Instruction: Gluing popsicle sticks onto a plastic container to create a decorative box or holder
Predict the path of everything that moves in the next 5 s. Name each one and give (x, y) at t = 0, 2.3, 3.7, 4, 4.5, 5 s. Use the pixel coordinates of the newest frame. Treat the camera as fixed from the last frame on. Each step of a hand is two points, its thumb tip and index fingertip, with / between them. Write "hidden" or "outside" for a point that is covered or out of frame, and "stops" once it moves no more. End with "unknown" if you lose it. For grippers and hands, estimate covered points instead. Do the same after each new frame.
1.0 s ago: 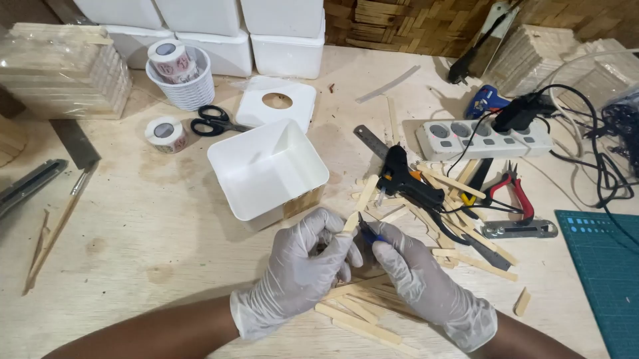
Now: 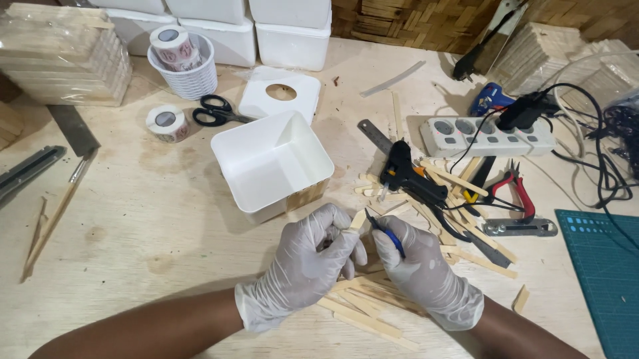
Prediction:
pointed popsicle stick: (355, 223) (307, 263) (344, 253) (344, 253) (338, 249) (339, 249)
blue-handled cutters: (385, 232) (392, 218) stops
white power strip: (487, 137) (483, 154) (493, 146) stops
left hand: (357, 229)/(346, 242) (297, 264)/(306, 258) (344, 265)/(341, 261) (344, 259)/(344, 258) (338, 262)/(339, 265) (339, 269)/(342, 263)
right hand: (379, 235)/(379, 232) (458, 117)/(464, 111) (370, 234)/(354, 236) (352, 244)/(352, 243) (363, 231)/(349, 228) (355, 237)/(350, 232)

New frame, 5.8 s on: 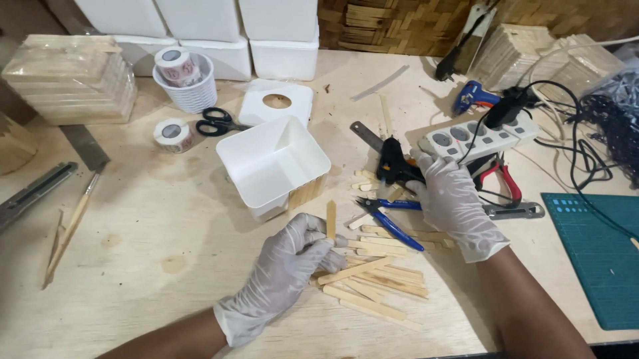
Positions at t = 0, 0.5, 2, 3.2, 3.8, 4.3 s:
pointed popsicle stick: (330, 223) (328, 225) (334, 263) (337, 265) (337, 266) (333, 262)
black hot glue gun: (397, 166) (425, 167) (403, 239) stops
left hand: (332, 241)/(330, 237) (325, 232)/(326, 227) (317, 260)/(320, 246) (309, 262)/(320, 252) (315, 265)/(321, 253) (306, 269)/(323, 252)
right hand: (409, 182)/(414, 151) (413, 184)/(420, 149) (401, 255)/(387, 222) (403, 259)/(392, 218) (400, 259)/(393, 215) (398, 260)/(389, 220)

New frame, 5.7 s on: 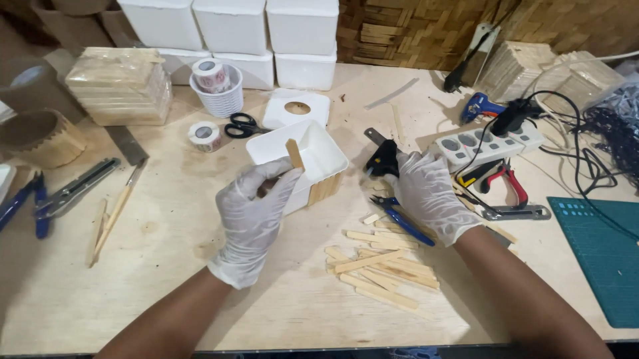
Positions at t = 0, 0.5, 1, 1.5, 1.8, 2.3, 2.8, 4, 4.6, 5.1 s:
white plastic container: (303, 163) (303, 163) (304, 157) (300, 156) (329, 172) (341, 184) (341, 188) (340, 190) stops
pointed popsicle stick: (296, 158) (330, 184) (341, 196) (355, 190) (357, 196) (341, 202) (336, 201) (334, 206) stops
left hand: (301, 172)/(288, 163) (333, 199)/(320, 188) (313, 195)/(305, 155) (308, 186)/(306, 192) (312, 186)/(323, 199) (316, 196)/(332, 169) (323, 195)/(334, 190) (324, 201)/(329, 184) (324, 201)/(328, 187) (323, 202)/(319, 199)
right hand: (389, 179)/(406, 158) (337, 195)/(327, 206) (365, 210)/(369, 214) (381, 200)/(381, 201) (382, 209)/(386, 203) (363, 219)/(366, 219) (367, 230)/(355, 224) (374, 238)/(352, 226) (371, 244)/(352, 223) (349, 238)/(347, 225)

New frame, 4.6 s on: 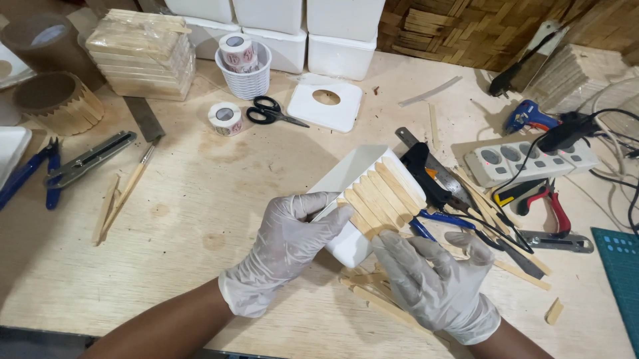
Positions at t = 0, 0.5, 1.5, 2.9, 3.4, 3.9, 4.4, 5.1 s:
white plastic container: (369, 202) (365, 202) (365, 189) (360, 187) (359, 195) (312, 151) (326, 153) (321, 149)
pointed popsicle stick: (359, 219) (356, 220) (358, 210) (353, 204) (353, 219) hidden hidden hidden
left hand: (350, 213)/(355, 196) (348, 214)/(344, 208) (347, 205)/(353, 188) (345, 202)/(346, 193) (356, 223)/(354, 202) (343, 179)/(329, 159) (352, 200)/(337, 173) (342, 191)/(328, 175)
right hand: (396, 266)/(377, 240) (371, 254)/(373, 243) (383, 230)/(398, 195) (383, 228)/(388, 181) (377, 234)/(392, 199) (409, 197)/(414, 173) (448, 176)/(459, 167) (438, 182)/(447, 167)

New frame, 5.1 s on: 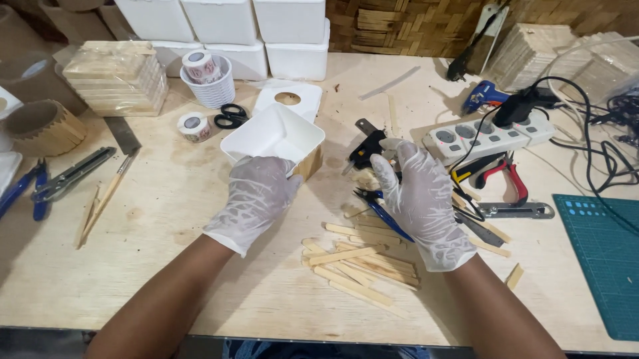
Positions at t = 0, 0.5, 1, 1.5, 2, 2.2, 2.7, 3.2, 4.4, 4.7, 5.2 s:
white plastic container: (275, 143) (277, 140) (269, 141) (269, 141) (269, 141) (269, 141) (273, 135) (260, 132) (296, 131) (294, 131) (300, 136)
round-ended popsicle stick: (346, 254) (346, 254) (346, 254) (346, 254) (348, 244) (343, 184) (365, 142) (349, 141) (322, 170) stops
left hand: (297, 179)/(287, 167) (303, 174)/(296, 162) (334, 189)/(339, 170) (334, 238)/(324, 232) (318, 254)/(309, 252) (327, 220)/(322, 217) (297, 170)/(289, 143) (292, 171)/(279, 164) (308, 169)/(307, 155) (309, 167)/(308, 155) (309, 159)/(313, 155)
right hand: (375, 159)/(385, 145) (374, 156)/(388, 148) (438, 139)/(347, 152) (402, 143)/(394, 141) (387, 166)/(393, 159) (362, 172)/(357, 172) (353, 168)/(346, 167) (360, 175)/(362, 166) (342, 183)/(345, 173) stops

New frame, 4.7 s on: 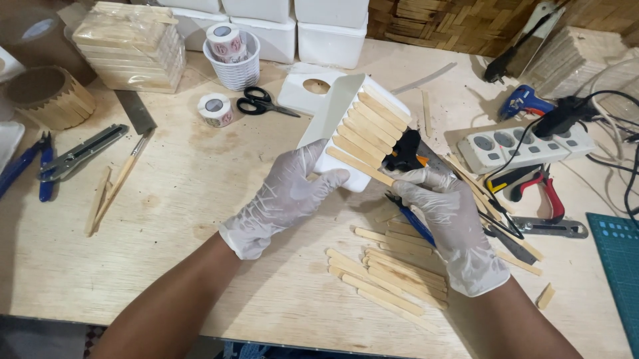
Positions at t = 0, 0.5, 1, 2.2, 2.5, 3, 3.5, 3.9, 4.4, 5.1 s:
white plastic container: (351, 130) (359, 136) (358, 137) (340, 130) (325, 115) (322, 125) (325, 128) (322, 123) (316, 122) (302, 108)
round-ended popsicle stick: (361, 167) (363, 166) (364, 169) (354, 160) (341, 143) (341, 153) (347, 156) (348, 152) (344, 149) (333, 138)
left hand: (359, 170)/(354, 154) (361, 161)/(361, 155) (356, 153)/(358, 157) (327, 161)/(326, 159) (319, 140)/(314, 130) (312, 163)/(308, 152) (322, 166)/(323, 163) (322, 162)/(324, 170) (315, 154)/(305, 180) (302, 145)/(294, 175)
right hand: (386, 186)/(390, 178) (385, 188)/(392, 180) (389, 187)/(396, 179) (418, 158)/(418, 148) (455, 179)/(479, 168) (412, 185)/(431, 156) (421, 195)/(435, 188) (419, 236)/(441, 194) (410, 235)/(447, 188) (432, 221)/(467, 179)

